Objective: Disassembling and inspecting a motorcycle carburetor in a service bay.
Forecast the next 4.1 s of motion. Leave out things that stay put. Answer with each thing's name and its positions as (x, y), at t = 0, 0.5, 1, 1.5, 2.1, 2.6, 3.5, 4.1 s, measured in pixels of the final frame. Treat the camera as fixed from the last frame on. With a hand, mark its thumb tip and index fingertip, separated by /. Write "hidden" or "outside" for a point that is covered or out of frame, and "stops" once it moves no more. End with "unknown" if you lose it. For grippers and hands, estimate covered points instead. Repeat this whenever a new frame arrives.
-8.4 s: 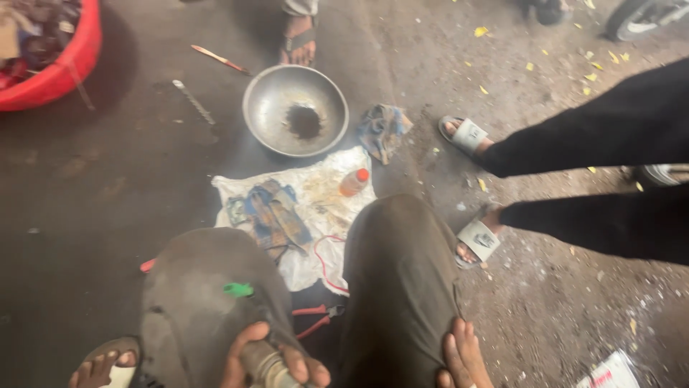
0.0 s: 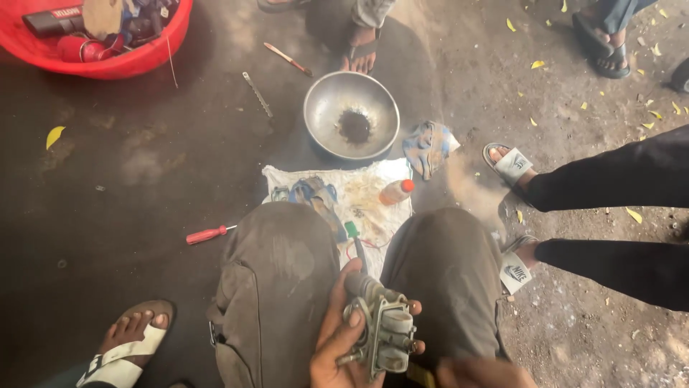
metal carburetor with green connector: (382, 327) (390, 321) (390, 334) (389, 338) (395, 343) stops
left hand: (352, 310)/(357, 259) (368, 314)/(361, 259) (369, 321)/(364, 265) (367, 327)/(365, 271) (373, 330)/(368, 275) stops
right hand: (438, 365)/(446, 358) (435, 359)/(430, 335) (421, 359)/(426, 344) (416, 366)/(421, 352) (427, 369)/(426, 360) (426, 362)/(431, 349) (426, 371)/(436, 355) (427, 375)/(435, 354)

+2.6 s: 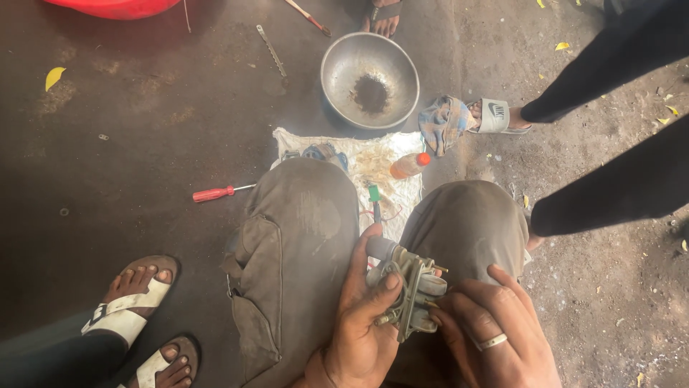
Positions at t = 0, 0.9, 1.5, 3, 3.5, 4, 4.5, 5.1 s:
metal carburetor with green connector: (409, 291) (410, 292) (410, 293) (414, 295) (415, 297) (415, 296) (411, 295) (335, 321)
left hand: (391, 276)/(382, 229) (391, 277)/(384, 230) (394, 280)/(385, 230) (398, 285)/(386, 234) (400, 286)/(386, 234) (399, 284)/(385, 235) (396, 289)/(382, 235) (323, 318)/(312, 269)
right hand: (440, 313)/(447, 300) (439, 320)/(453, 304) (439, 326)/(450, 304) (441, 327)/(455, 307) (446, 326)/(456, 314) (447, 327)/(455, 313) (447, 327)/(452, 308) (363, 345)/(369, 329)

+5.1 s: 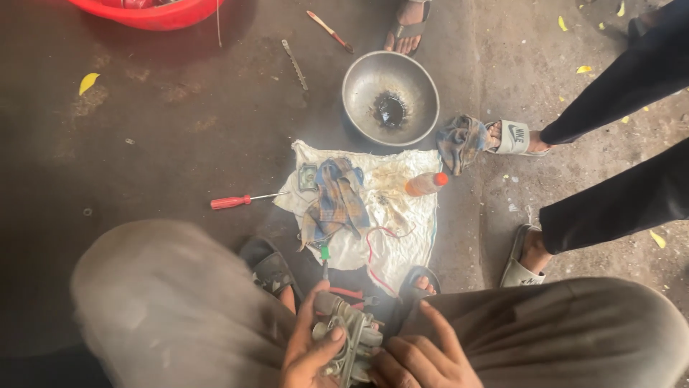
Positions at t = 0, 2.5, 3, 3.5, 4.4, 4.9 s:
metal carburetor with green connector: (350, 337) hidden hidden hidden (349, 293) (348, 293)

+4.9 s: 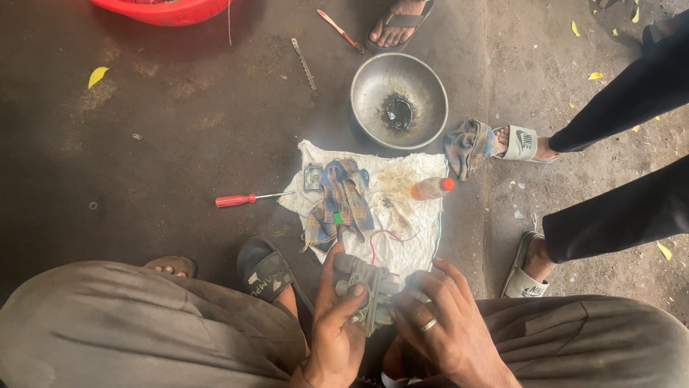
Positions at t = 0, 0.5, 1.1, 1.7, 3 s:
right hand: (399, 316)/(399, 298) (397, 315)/(397, 296) (395, 305)/(402, 291) (399, 301)/(402, 284) (395, 315)/(394, 292)

